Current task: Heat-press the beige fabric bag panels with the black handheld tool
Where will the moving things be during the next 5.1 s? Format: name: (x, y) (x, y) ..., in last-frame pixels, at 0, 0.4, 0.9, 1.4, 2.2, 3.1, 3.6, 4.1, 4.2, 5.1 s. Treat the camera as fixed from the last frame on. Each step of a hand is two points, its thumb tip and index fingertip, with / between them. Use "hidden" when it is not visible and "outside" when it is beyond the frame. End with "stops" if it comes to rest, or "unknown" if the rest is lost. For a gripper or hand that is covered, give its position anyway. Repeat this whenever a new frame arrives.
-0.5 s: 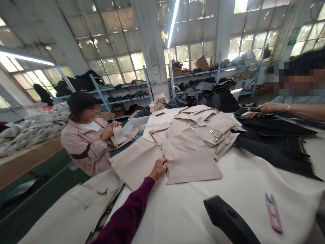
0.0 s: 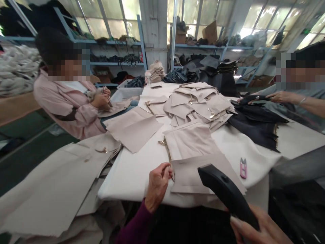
black handheld tool: hidden hidden (179, 216) (236, 243) (284, 226) (248, 170) (264, 191) (286, 222) (291, 230) (253, 217)
beige fabric bag panel: (196, 157) (185, 164) (183, 165) (196, 162) (214, 164) (205, 153) (208, 153) (194, 159) (194, 161) (195, 157)
left hand: (170, 166)/(174, 166) (167, 168)/(169, 168) (166, 168)/(168, 169) (174, 158)/(173, 162) (178, 160)/(173, 161) (180, 156)/(175, 157) (193, 132)/(190, 137) (206, 173)/(206, 170) (206, 175)/(205, 171) (206, 175)/(204, 173)

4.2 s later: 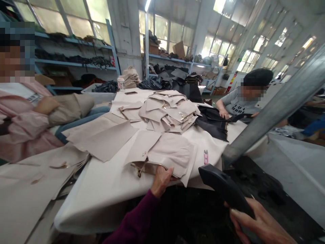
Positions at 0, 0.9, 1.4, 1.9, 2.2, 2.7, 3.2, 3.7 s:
black handheld tool: (226, 188) (207, 188) (209, 173) (185, 170) (163, 166) (161, 160) (154, 157) (155, 157)
beige fabric bag panel: (164, 155) (164, 152) (164, 154) (166, 153) (167, 150) (162, 146) (161, 143) (162, 143)
left hand: (176, 167)/(176, 164) (176, 167)/(176, 167) (175, 169)/(176, 175) (144, 159)/(146, 159) (139, 159)/(144, 159) (137, 160)/(141, 158) stops
right hand: (226, 208)/(228, 219) (207, 205)/(212, 212) (205, 186)/(213, 200) (184, 187)/(189, 192) (164, 180)/(165, 181) (162, 173)/(166, 176) (155, 168)/(161, 174) (155, 166)/(161, 172)

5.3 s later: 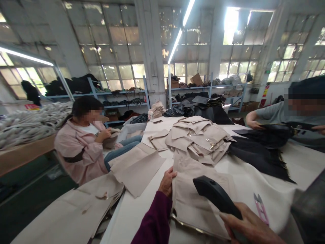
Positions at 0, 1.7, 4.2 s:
beige fabric bag panel: (196, 197) (196, 196) (199, 189)
left hand: (181, 174)/(182, 166) (181, 181)/(183, 180) (181, 217)/(187, 202)

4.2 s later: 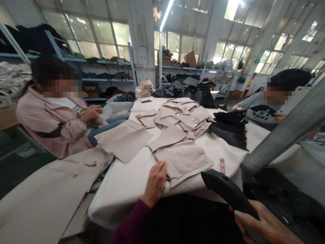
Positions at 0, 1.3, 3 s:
black handheld tool: hidden (190, 188) (177, 154)
left hand: (164, 173)/(170, 164) (164, 175)/(168, 167) (154, 148)/(156, 151)

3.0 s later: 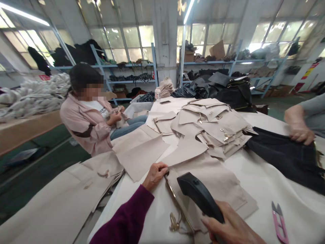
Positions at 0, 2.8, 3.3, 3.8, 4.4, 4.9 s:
black handheld tool: (201, 195) hidden hidden outside (277, 235) outside
beige fabric bag panel: (206, 178) (142, 149) stops
beige fabric bag panel: (187, 124) (191, 128) (201, 145) (209, 204) (203, 195) (203, 198)
left hand: (169, 169)/(171, 174) (181, 138)/(182, 133) (202, 157)/(199, 160) (214, 237)/(208, 233) (207, 209)/(210, 195) (214, 225)/(221, 220)

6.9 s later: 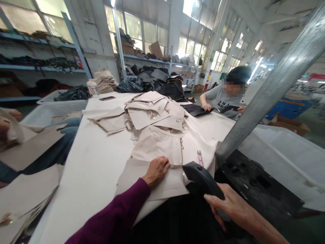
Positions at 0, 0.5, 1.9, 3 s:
black handheld tool: (204, 180) (203, 165) hidden (182, 164)
left hand: (169, 164)/(168, 168) (169, 164)/(169, 167) (167, 164)/(170, 167) (169, 172)/(171, 173)
right hand: (204, 194)/(212, 204) (200, 176)/(208, 186) unknown

